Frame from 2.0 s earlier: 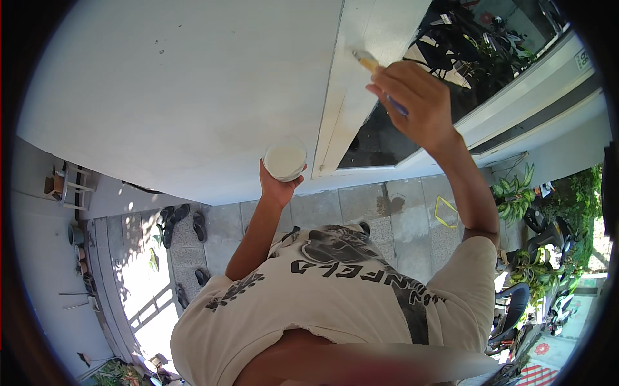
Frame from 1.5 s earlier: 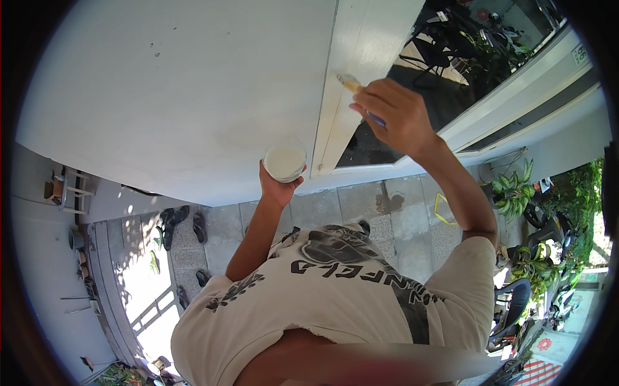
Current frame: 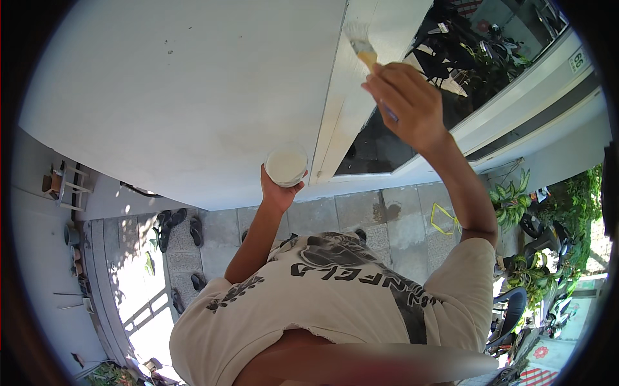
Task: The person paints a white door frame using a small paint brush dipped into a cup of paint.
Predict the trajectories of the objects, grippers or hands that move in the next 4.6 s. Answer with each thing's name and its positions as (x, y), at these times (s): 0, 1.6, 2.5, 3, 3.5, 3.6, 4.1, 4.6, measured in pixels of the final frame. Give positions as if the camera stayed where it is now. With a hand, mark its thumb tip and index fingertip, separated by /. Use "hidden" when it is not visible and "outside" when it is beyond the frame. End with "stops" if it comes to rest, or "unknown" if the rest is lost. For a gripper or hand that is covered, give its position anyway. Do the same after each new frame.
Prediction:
small paint brush with yellow and purple handle: (371, 64) (321, 161) (323, 169) (327, 172) (329, 174) (330, 170) (349, 159) (406, 71)
cup of white paint: (286, 167) (307, 171) (302, 166) (304, 169) (304, 171) (304, 169) (304, 172) (298, 169)
left hand: (268, 160)/(291, 155) (282, 158)/(304, 154) (278, 155)/(299, 153) (279, 155)/(302, 153) (281, 158)/(303, 158) (281, 158)/(303, 158) (282, 161)/(302, 160) (278, 160)/(296, 158)
right hand: (370, 88)/(374, 80) (314, 172)/(322, 162) (319, 176)/(328, 168) (325, 175)/(331, 164) (328, 177)/(334, 166) (329, 177)/(334, 166) (357, 154)/(358, 153) (432, 80)/(427, 74)

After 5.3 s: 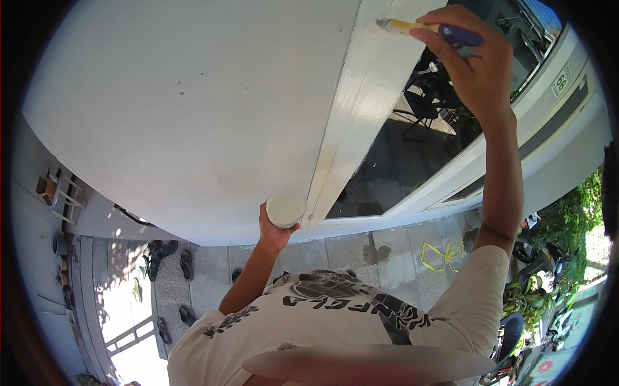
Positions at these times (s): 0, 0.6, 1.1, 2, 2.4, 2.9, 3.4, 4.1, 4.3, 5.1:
small paint brush with yellow and purple handle: (422, 30) (405, 54) (383, 87) (408, 31) outside (441, 8) (419, 34) outside hidden (414, 60)
right hand: (421, 39)/(427, 26) (401, 69)/(413, 56) (380, 98)/(390, 82) (401, 47)/(415, 37) outside (440, 14)/(448, 4) (419, 47)/(426, 37) outside outside (409, 80)/(421, 74)

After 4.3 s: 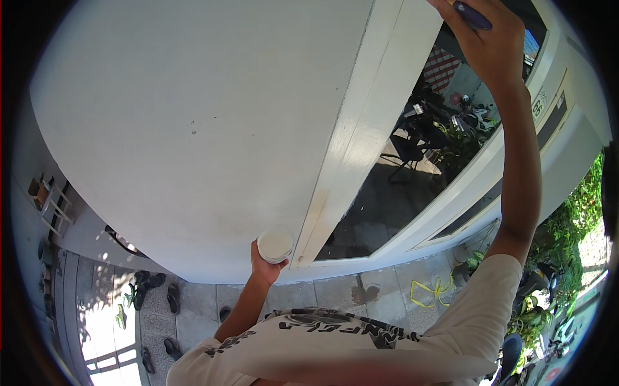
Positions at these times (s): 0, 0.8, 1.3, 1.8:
small paint brush with yellow and purple handle: (455, 5) (391, 113) (429, 81) (412, 83)
right hand: (429, 9)/(438, 5) (386, 130)/(396, 124) (410, 84)/(418, 76) (407, 97)/(415, 90)

